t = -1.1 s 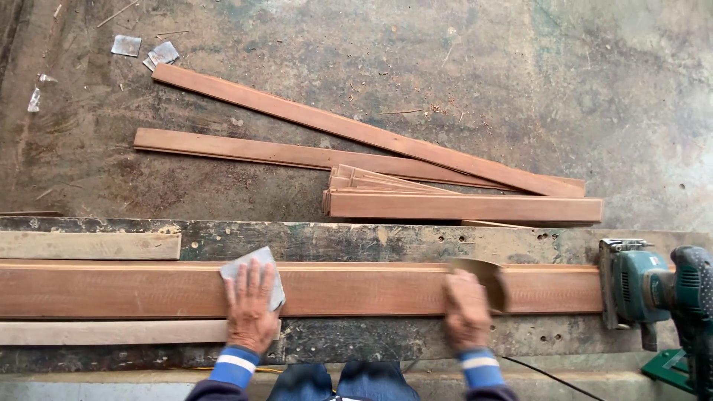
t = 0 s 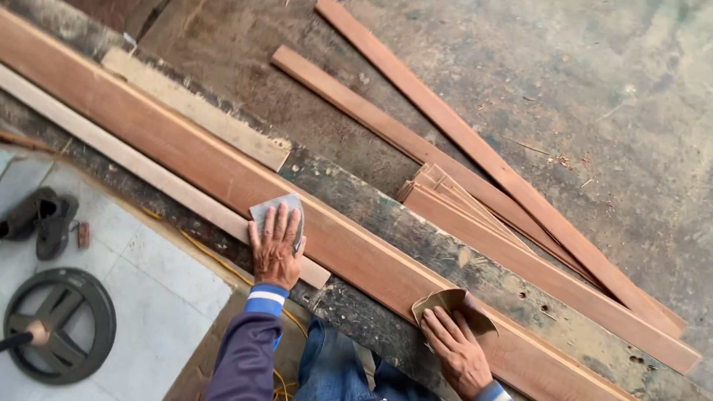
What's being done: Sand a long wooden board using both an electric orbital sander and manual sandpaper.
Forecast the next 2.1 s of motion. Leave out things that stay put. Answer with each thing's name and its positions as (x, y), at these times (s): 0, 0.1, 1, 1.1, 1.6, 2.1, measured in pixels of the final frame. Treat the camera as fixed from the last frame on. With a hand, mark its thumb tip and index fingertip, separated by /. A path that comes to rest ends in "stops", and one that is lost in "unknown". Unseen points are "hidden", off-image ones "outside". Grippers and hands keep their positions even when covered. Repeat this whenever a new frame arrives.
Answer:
folded brown sandpaper: (455, 311) (423, 295) (406, 277) (420, 288) (440, 288) (394, 252)
folded gray sandpaper: (278, 221) (277, 222) (277, 223) (278, 222) (276, 220) (253, 208)
left hand: (304, 242)/(295, 213) (303, 240)/(294, 211) (303, 243)/(292, 211) (303, 245)/(294, 210) (303, 241)/(293, 210) (274, 229)/(269, 198)
right hand: (440, 348)/(423, 319) (411, 335)/(392, 304) (406, 318)/(379, 291) (412, 325)/(388, 296) (429, 315)/(412, 287) (381, 282)/(364, 248)

